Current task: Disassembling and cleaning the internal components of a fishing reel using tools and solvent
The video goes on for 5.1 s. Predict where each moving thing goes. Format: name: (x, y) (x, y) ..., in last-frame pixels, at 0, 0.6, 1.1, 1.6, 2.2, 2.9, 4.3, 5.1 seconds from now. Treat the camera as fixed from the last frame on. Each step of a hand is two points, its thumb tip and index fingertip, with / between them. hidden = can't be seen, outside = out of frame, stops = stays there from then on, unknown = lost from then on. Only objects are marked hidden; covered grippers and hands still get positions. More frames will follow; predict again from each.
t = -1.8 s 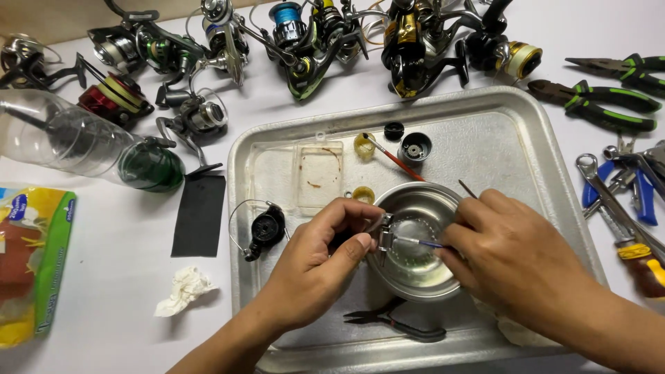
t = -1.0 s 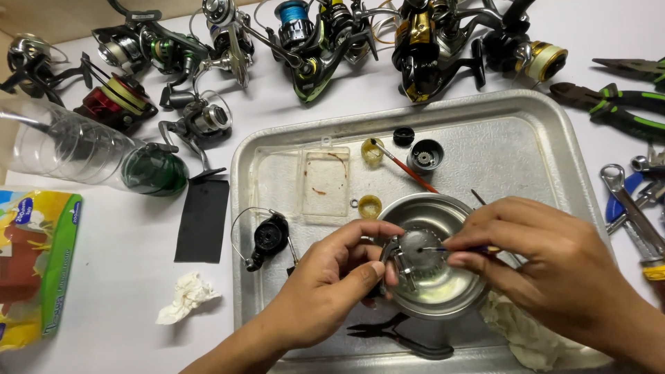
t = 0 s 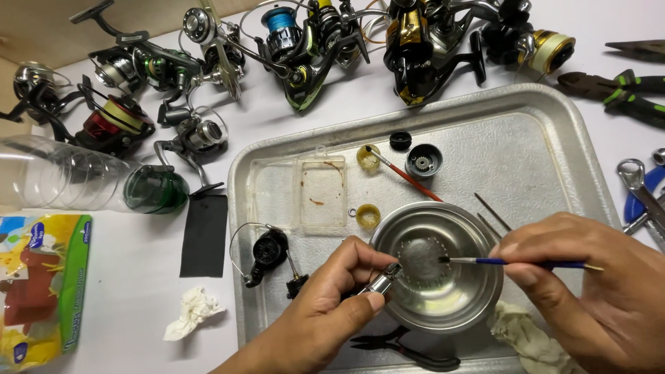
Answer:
small metal reel handle part: (381, 282) (397, 285) (401, 286) (386, 263) (403, 293) (410, 290) (404, 278) (405, 291)
blue-handled paintbrush: (514, 262) (473, 298) (464, 297) (466, 302) (467, 309) (462, 298) (481, 283) (482, 300)
left hand: (378, 298)/(393, 270) (389, 287)/(394, 281) (389, 284)/(396, 278) (373, 260)/(380, 255) (394, 274)/(401, 269) (403, 286)/(405, 273) (397, 285)/(389, 273) (401, 283)/(389, 274)
right hand: (512, 270)/(507, 257) (487, 309)/(480, 296) (488, 310)/(485, 296) (445, 293)/(446, 285) (501, 328)/(493, 315) (491, 328)/(481, 311) (486, 295)/(486, 283) (510, 314)/(500, 300)

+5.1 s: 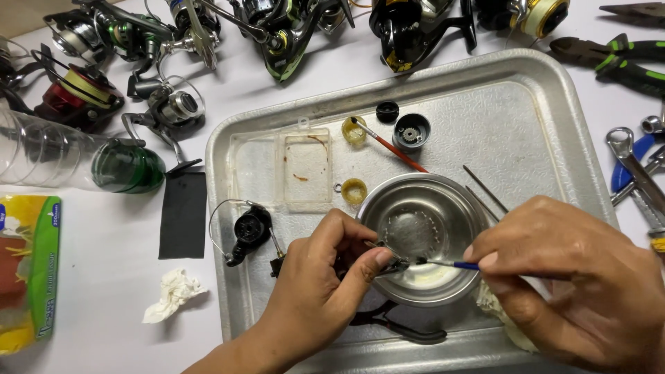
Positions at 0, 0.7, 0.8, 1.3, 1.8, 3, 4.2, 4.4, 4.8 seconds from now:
small metal reel handle part: (389, 262) (393, 267) (396, 266) (396, 267) (387, 263) (398, 272) (396, 268) (401, 270) (408, 271)
blue-handled paintbrush: (468, 266) (431, 289) (431, 276) (432, 272) (460, 251) (444, 280) (472, 248) (506, 273) (489, 277)
left hand: (385, 254)/(373, 246) (394, 258)/(376, 254) (394, 259)/(377, 255) (394, 261)/(376, 257) (384, 253)/(373, 243) (398, 266)/(386, 253) (390, 272)/(389, 254) (388, 274)/(389, 256) (399, 277)/(395, 265)
right hand: (497, 279)/(487, 265) (476, 330)/(457, 308) (472, 327)/(453, 307) (468, 304)/(450, 290) (451, 263)/(444, 249) (475, 311)/(451, 293) (476, 260)/(466, 249) (521, 278)/(518, 266) (499, 286)/(491, 274)

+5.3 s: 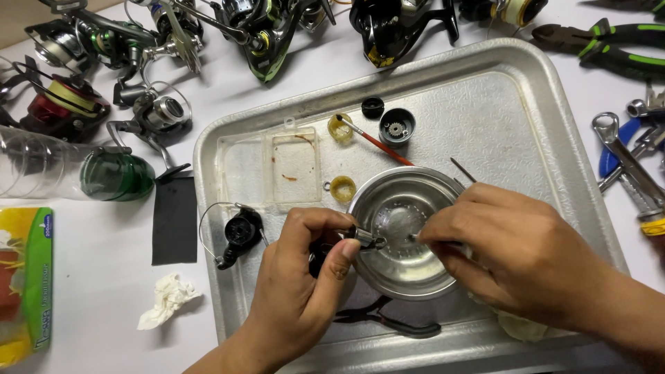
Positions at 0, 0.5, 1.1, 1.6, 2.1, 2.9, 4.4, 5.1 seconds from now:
small metal reel handle part: (363, 238) (386, 269) (401, 284) (403, 282) (404, 280) (401, 279) (401, 270) (397, 268)
blue-handled paintbrush: (420, 238) (458, 224) (498, 259) (450, 290) (450, 277) (453, 285) (462, 271) (432, 277)
left hand: (349, 246)/(345, 225) (391, 282)/(378, 271) (411, 310)/(391, 318) (411, 308)/(398, 308) (410, 309)/(397, 323) (410, 309)/(393, 334) (393, 281)/(376, 263) (390, 275)/(376, 253)
right hand: (435, 247)/(426, 238) (452, 235)/(448, 223) (494, 265)/(497, 248) (473, 319)/(467, 301) (477, 305)/(473, 285) (475, 316)/(472, 296) (487, 292)/(484, 280) (478, 303)/(462, 292)

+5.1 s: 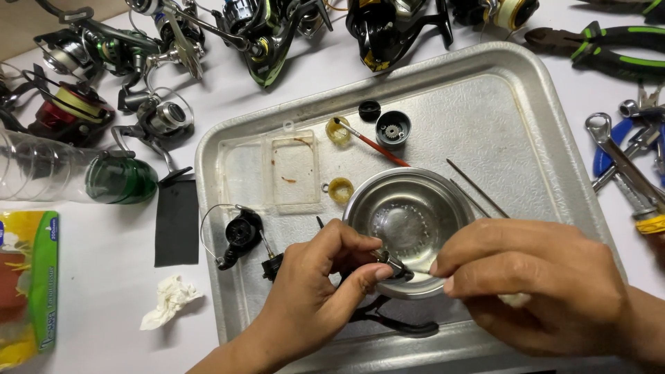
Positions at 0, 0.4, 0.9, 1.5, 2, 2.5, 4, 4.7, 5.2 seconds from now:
small metal reel handle part: (393, 266) (392, 266) (393, 266) (392, 264) (389, 256) (373, 239) (391, 267) (366, 244) (361, 238)
blue-handled paintbrush: (425, 273) (432, 277) (428, 269) (471, 235) (454, 253) (459, 213) (451, 247) (447, 215) (457, 202)
left hand: (387, 273)/(373, 251) (389, 273)/(371, 253) (391, 273)/(371, 255) (384, 273)/(373, 252) (383, 264)/(368, 249) (370, 254)/(354, 243) (378, 273)/(376, 269) (356, 252)/(346, 234) (352, 248)/(340, 232)
right hand: (470, 297)/(454, 287) (477, 306)/(462, 296) (470, 311)/(452, 299) (466, 252)/(469, 233) (461, 270)/(460, 254) (463, 224)/(466, 217) (464, 257)/(470, 246) (447, 221)/(452, 205) (449, 208)/(451, 193)

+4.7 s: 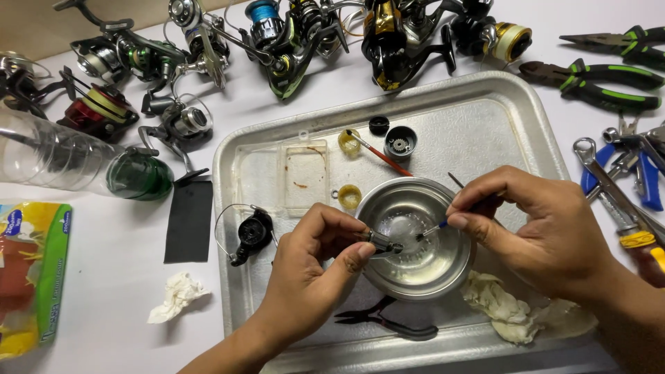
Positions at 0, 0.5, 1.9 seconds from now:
small metal reel handle part: (379, 241) (375, 235) (442, 276)
blue-handled paintbrush: (453, 218) (462, 207) (586, 125)
round steel bowl: (414, 238) (414, 238) (517, 163)
left hand: (370, 248)/(361, 232) (367, 244)/(356, 230) (443, 279)/(442, 260)
right hand: (453, 223)/(457, 209) (455, 212)/(457, 199) (563, 138)/(580, 129)

